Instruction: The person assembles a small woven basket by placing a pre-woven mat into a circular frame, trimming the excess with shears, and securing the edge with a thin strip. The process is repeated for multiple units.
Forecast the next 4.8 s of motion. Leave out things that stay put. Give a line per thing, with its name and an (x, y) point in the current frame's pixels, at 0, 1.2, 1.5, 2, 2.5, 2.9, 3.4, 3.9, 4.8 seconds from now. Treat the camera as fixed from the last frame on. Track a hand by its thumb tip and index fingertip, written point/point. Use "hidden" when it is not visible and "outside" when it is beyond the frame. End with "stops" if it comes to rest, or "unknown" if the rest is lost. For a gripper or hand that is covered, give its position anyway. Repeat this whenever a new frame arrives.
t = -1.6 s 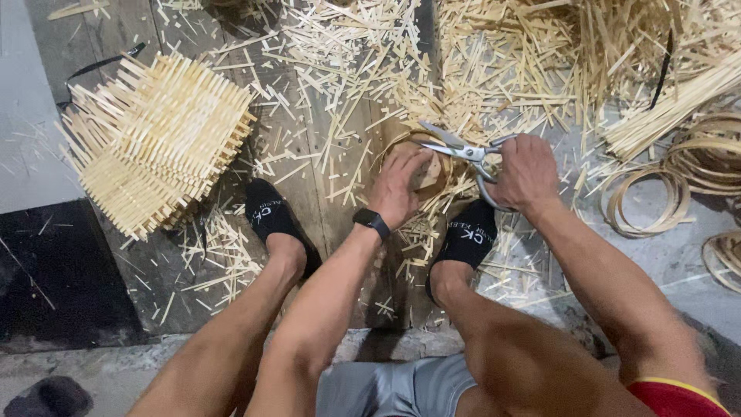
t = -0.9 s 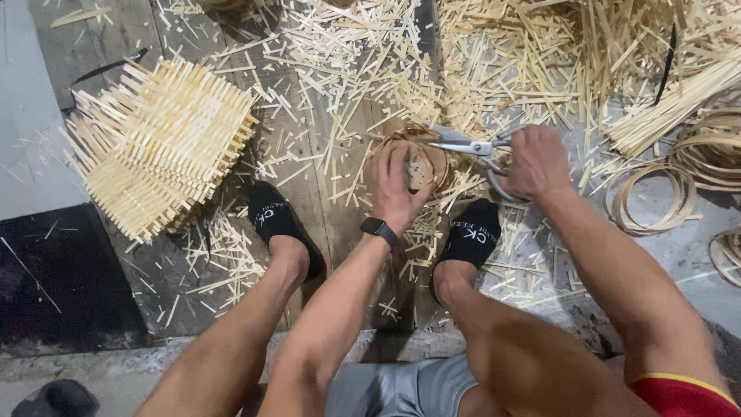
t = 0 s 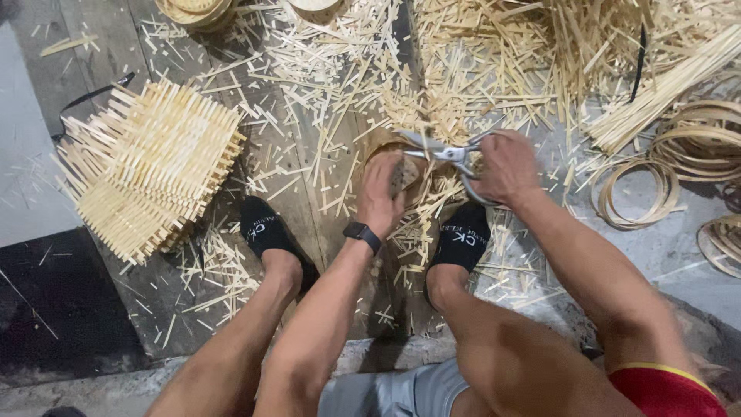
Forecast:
metal shears: (459, 155) (466, 148) (459, 152) (507, 131) stops
round wooden mold with block handle: (404, 173) (392, 166) (397, 163) (403, 183) (405, 194) (397, 201) (394, 196) (418, 196) (425, 202)
small woven basket: (397, 173) (393, 168) (393, 167) (403, 174) (406, 191) (397, 201) (393, 195) (401, 183) hidden
left hand: (396, 191)/(398, 155) (407, 198)/(414, 167) (397, 201)/(398, 147) (385, 153)/(387, 143) (390, 159)/(387, 155) (369, 213)/(381, 205) (372, 208)/(377, 201) (397, 181)/(392, 166) (314, 96)/(307, 88)
right hand: (465, 175)/(489, 156) (478, 170)/(501, 155) (480, 169)/(494, 158) (466, 169)/(480, 142) (429, 166)/(429, 168) (426, 199)/(428, 201) (420, 191)/(425, 193) (407, 207)/(420, 189) (438, 201)/(426, 184)

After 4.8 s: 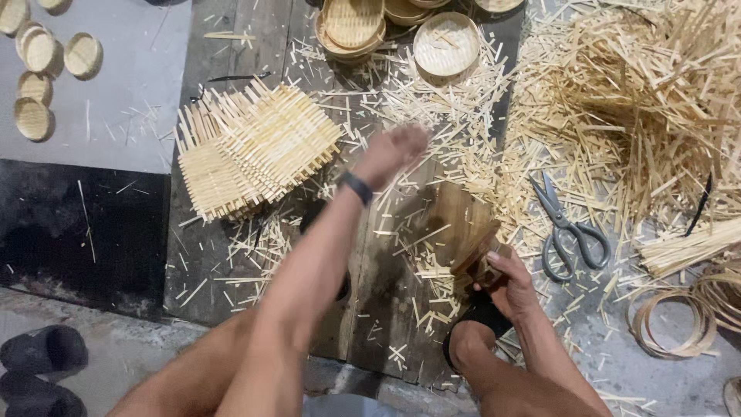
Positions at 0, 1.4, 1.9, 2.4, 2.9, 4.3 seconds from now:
round wooden mold with block handle: (479, 255) (442, 228) hidden hidden hidden hidden
woven bamboo mat: (279, 138) (417, 162) (444, 223) (453, 215) (462, 214) (462, 214)
bamboo ring: hidden hidden hidden hidden (659, 318) (479, 308)
left hand: (428, 136)/(415, 129) (391, 218)/(403, 200) (410, 216)/(400, 208) (404, 211)/(396, 204) (375, 195)/(368, 184) (463, 187)/(475, 247)
right hand: (495, 256)/(485, 240) (515, 224)/(485, 224) (472, 232)/(476, 228) (517, 234)/(530, 229) (667, 355)/(663, 347) (457, 262)/(463, 240)

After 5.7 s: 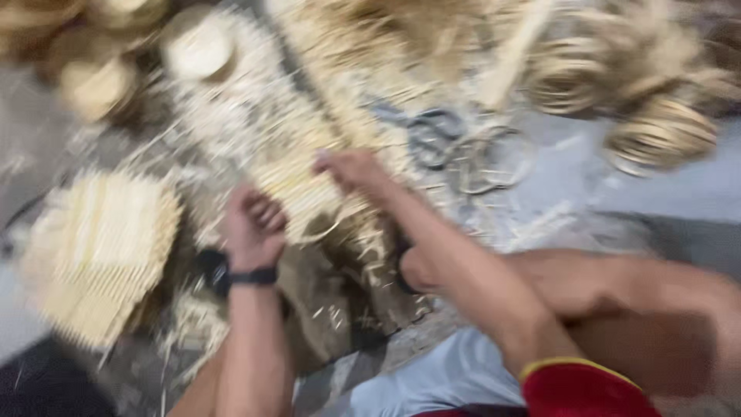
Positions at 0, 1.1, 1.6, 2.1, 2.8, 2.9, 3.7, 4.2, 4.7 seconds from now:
metal shears: (417, 126) (417, 126) (417, 126) (417, 126) (417, 126) (417, 126) (417, 126) (417, 126) (412, 111)
woven bamboo mat: (299, 185) (299, 185) (299, 185) (299, 185) (299, 185) (299, 185) (289, 208) (312, 192) (326, 163)
bamboo ring: (301, 203) (319, 196) (319, 196) (316, 200) (323, 195) (326, 194) (315, 198) (329, 190) (323, 168)
left hand: (245, 184)/(248, 205) (292, 209)/(282, 203) (287, 202)/(282, 204) (287, 202)/(282, 202) (305, 162)/(303, 164) (307, 162)/(308, 162) (293, 182)/(282, 182) (297, 176)/(286, 171) (323, 212)/(325, 194)
right hand: (321, 153)/(318, 173) (338, 170)/(340, 165) (338, 175)/(341, 170) (330, 174)/(335, 168) (343, 208)/(344, 215) (345, 174)/(350, 173) (287, 171)/(304, 174) (319, 121)/(331, 130) (435, 152)/(436, 127)

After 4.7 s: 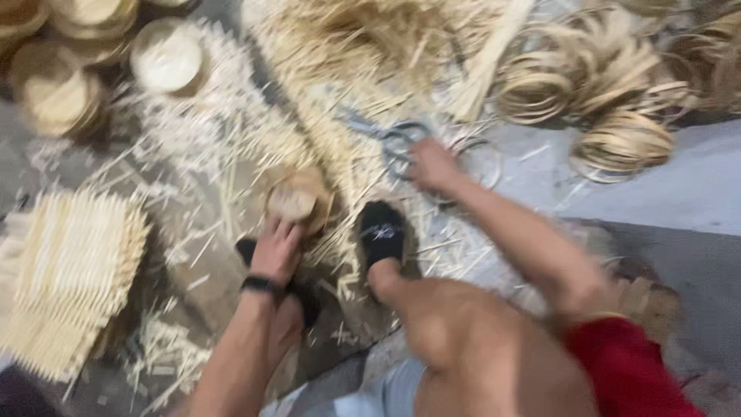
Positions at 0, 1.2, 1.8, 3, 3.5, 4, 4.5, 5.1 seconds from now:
metal shears: (388, 137) (350, 176) (348, 170) (342, 177) stops
round wooden mold with block handle: (294, 200) (295, 202) (295, 202) (299, 206) (289, 206) (298, 205) (308, 212) (298, 208)
woven bamboo mat: (299, 199) (280, 199) (283, 202) (279, 206) (273, 207) (280, 207) stops
left hand: (300, 244)/(301, 226) (319, 214)/(295, 187) (319, 217)/(298, 191) (319, 216)/(279, 197) (319, 223)/(292, 193) (308, 228)/(284, 196) (302, 231)/(302, 199) (315, 228)/(311, 200)
right hand: (413, 177)/(413, 152) (371, 188)/(385, 176) (372, 179)/(382, 159) (373, 179)/(378, 165) (367, 186)/(382, 167) stops

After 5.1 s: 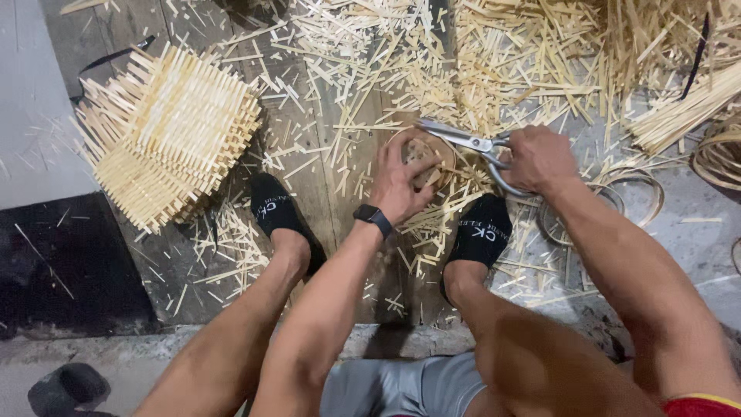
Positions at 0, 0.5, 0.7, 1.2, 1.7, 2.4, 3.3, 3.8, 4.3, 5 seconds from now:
metal shears: (482, 145) (554, 111) stops
round wooden mold with block handle: (421, 158) (424, 167) (431, 187) (427, 189) (420, 170) (427, 187) (414, 187) (415, 185) (352, 177) (356, 186)
woven bamboo mat: (420, 161) (426, 161) (431, 177) (429, 181) (424, 168) (417, 171) (407, 176) hidden hidden hidden
bamboo ring: (420, 161) (426, 161) (431, 175) (429, 179) (424, 168) (417, 171) (407, 176) hidden hidden hidden
left hand: (427, 186)/(440, 156) (411, 135)/(410, 130) (427, 148)/(430, 136) (424, 146)/(424, 137) (394, 179)/(391, 172) (406, 190)/(399, 171) (393, 134)/(394, 129) (377, 112)/(375, 122) (349, 126)/(346, 119) (212, 139)/(207, 132)
right hand: (496, 161)/(519, 145) (534, 150)/(574, 123) (471, 171)/(474, 156) (452, 162)/(456, 156) (458, 175)/(458, 180) (439, 179)/(454, 162) (459, 161)/(446, 167) (463, 161)/(445, 166) (424, 163)/(422, 158) (451, 168)/(445, 178)

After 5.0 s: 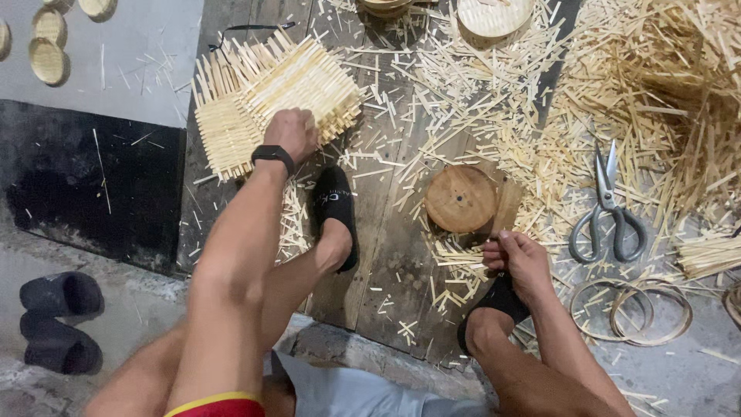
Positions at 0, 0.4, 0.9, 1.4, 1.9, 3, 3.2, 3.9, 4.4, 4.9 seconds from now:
woven bamboo mat: (299, 93) (450, 164) (469, 207) (475, 203) stops
bamboo ring: (611, 310) (611, 310) (611, 310) (611, 310) (611, 310) (611, 310) (616, 315) (665, 306) (629, 386) outside
left hand: (308, 127)/(306, 120) (396, 198)/(407, 194) (431, 205)/(421, 191) (449, 199)/(457, 178) (462, 220)/(511, 201) (466, 208)/(481, 169) (433, 177)/(409, 139) (435, 190)/(416, 166) (567, 263)/(579, 231) (520, 266)/(512, 291)
right hand: (505, 231)/(494, 238) (526, 212)/(503, 213) (495, 213)/(501, 204) (518, 232)/(527, 230) (498, 251)/(509, 245) (629, 313)/(653, 318) (634, 327)/(653, 337) (680, 312)/(684, 315) (652, 297)/(667, 282) (531, 314)/(551, 310)

